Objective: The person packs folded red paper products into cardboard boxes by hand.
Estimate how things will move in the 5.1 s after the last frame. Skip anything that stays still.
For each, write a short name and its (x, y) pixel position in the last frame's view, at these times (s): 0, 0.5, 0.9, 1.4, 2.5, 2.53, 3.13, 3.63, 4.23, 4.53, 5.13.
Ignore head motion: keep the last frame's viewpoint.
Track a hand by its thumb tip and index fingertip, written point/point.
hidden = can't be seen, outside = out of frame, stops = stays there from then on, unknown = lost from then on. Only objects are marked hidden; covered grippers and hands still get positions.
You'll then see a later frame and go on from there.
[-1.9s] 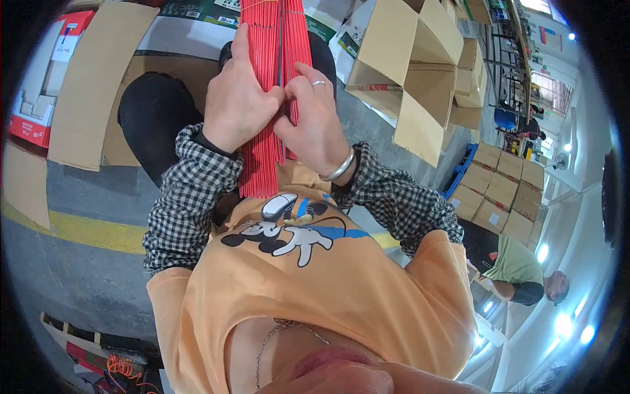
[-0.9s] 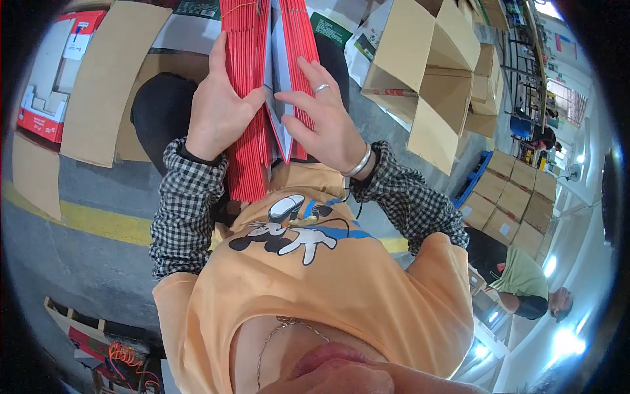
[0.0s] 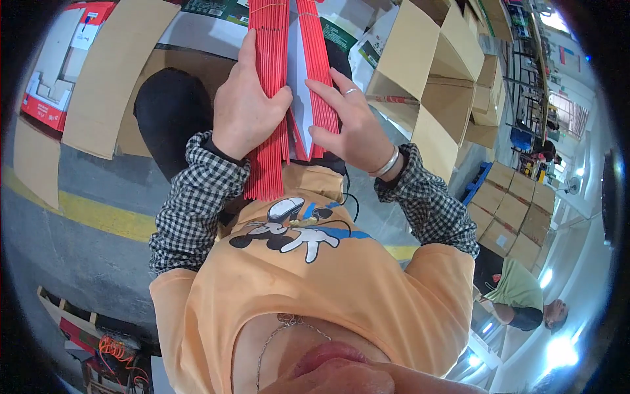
banded bundle of red folded paper boxes: (285, 75) (286, 73) (290, 67) (269, 74) (272, 62) (276, 64) (270, 67) (269, 70) (289, 70) (288, 73) (293, 69)
left hand: (284, 86)/(248, 32) (284, 89)/(248, 33) (290, 77)/(259, 19) (261, 80)/(239, 29) (269, 75)/(247, 22) (272, 75)/(249, 22) (264, 75)/(241, 23) (266, 77)/(242, 25) (287, 84)/(248, 29) (292, 86)/(254, 30) (296, 83)/(258, 26)
right hand: (316, 130)/(312, 83) (315, 132)/(312, 108) (306, 131)/(304, 94) (270, 107)/(273, 94) (283, 100)/(284, 87) (286, 101)/(287, 89) (279, 101)/(277, 93) (280, 104)/(280, 95) (312, 115)/(325, 97) (314, 115)/(321, 96) (317, 107)/(316, 98)

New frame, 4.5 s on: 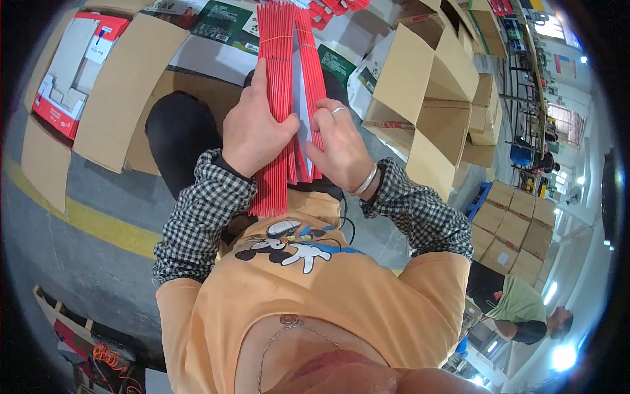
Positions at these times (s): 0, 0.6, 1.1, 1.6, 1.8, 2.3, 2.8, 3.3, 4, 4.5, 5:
banded bundle of red folded paper boxes: (287, 100) (291, 97) (288, 97) (268, 95) (270, 87) (267, 90) (280, 93) (291, 99) (277, 99) stops
left hand: (291, 113)/(257, 59) (294, 111)/(260, 56) (292, 108)/(263, 54) (273, 102)/(245, 54) (271, 98)/(250, 49) (269, 101)/(246, 51) (281, 110)/(250, 56) (289, 112)/(257, 58) (277, 116)/(238, 61) (286, 118)/(242, 61) (275, 118)/(237, 62)
right hand: (311, 141)/(318, 123) (314, 133)/(313, 125) (304, 129)/(303, 124) (275, 128)/(273, 117) (275, 120)/(275, 115) (271, 123)/(272, 114) (285, 134)/(269, 124) (313, 123)/(310, 118) (301, 86)/(298, 56) (291, 92)/(285, 72) (291, 92)/(289, 76)

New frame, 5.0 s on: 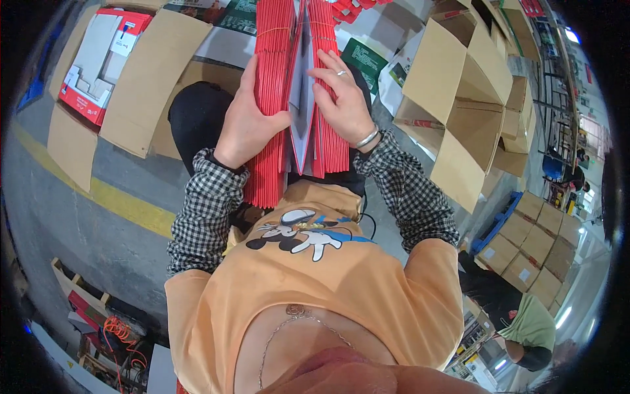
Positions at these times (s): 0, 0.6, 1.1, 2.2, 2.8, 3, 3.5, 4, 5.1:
left hand: (294, 113)/(256, 57) (298, 116)/(262, 59) (293, 114)/(263, 60) (309, 109)/(273, 53) (302, 111)/(272, 56) (300, 112)/(271, 55) (285, 112)/(254, 59) (301, 115)/(275, 65) (305, 115)/(279, 68)
right hand: (312, 87)/(310, 70) (301, 91)/(315, 82) (302, 91)/(312, 82) (319, 100)/(317, 84) (320, 112)/(315, 98) (320, 128)/(315, 113) (313, 100)/(315, 84) (301, 102)/(316, 92) (303, 99)/(314, 81)

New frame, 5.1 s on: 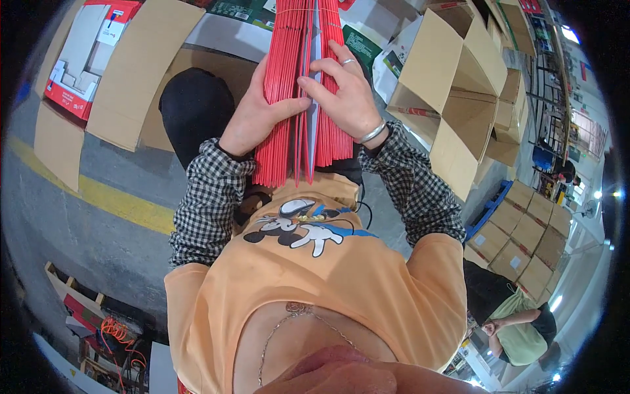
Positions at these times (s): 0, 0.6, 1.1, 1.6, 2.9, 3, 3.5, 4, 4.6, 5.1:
left hand: (306, 101)/(278, 53) (303, 102)/(276, 53) (304, 101)/(278, 52) (303, 104)/(276, 53) (300, 105)/(278, 60) (298, 102)/(277, 59) (300, 107)/(280, 59) (296, 106)/(280, 68) (299, 110)/(284, 66) (305, 114)/(289, 70)
right hand: (303, 85)/(314, 67) (305, 80)/(315, 62) (298, 82)/(312, 64) (300, 78)/(309, 60) (297, 81)/(305, 55) (299, 82)/(307, 55) (295, 83)/(306, 51) (299, 85)/(302, 50) (307, 128)/(299, 82) (316, 152)/(304, 95)

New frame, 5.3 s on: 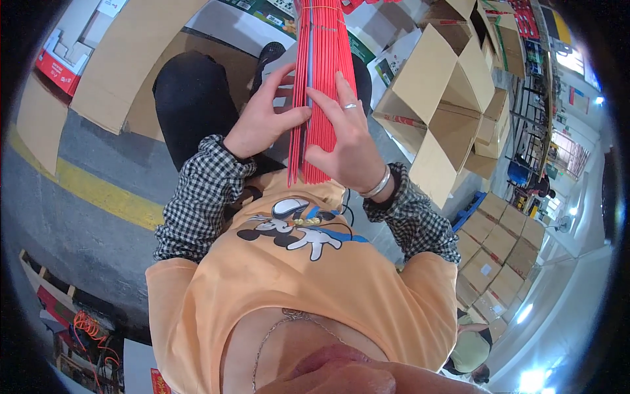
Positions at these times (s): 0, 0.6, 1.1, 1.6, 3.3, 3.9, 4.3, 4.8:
left hand: (308, 112)/(296, 65) (310, 118)/(298, 73) (312, 119)/(299, 74) (310, 120)/(300, 75) (308, 124)/(306, 81) (305, 120)/(303, 76) (309, 116)/(305, 73) (292, 116)/(294, 79)
right hand: (313, 145)/(313, 93) (316, 146)/(313, 100) (314, 146)/(313, 108) (325, 130)/(315, 116) (326, 141)/(319, 136) (320, 147)/(310, 139) (319, 152)/(318, 141) (313, 170)/(307, 152)

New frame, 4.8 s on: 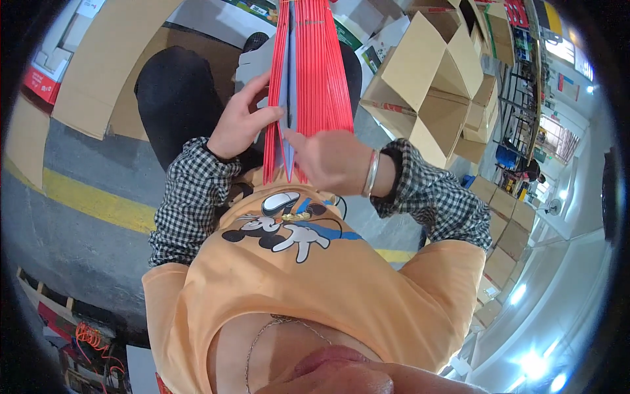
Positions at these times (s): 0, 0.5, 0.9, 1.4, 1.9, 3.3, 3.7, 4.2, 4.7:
banded bundle of red folded paper boxes: (308, 67) (308, 66) (308, 68) (302, 65) (292, 58) (293, 63) stops
left hand: (280, 111)/(280, 72) (281, 106)/(278, 71) (280, 111)/(281, 70) (269, 105)/(270, 70) (254, 97)/(242, 49) (262, 131)/(265, 106) (256, 127)/(267, 103) (253, 125)/(270, 113) (258, 130)/(272, 113)
right hand: (304, 164)/(297, 146) (308, 141)/(289, 116) (318, 120)/(315, 116) (307, 142)/(301, 138) (295, 130)/(288, 124) (298, 134)/(299, 129) (297, 137)/(299, 132) stops

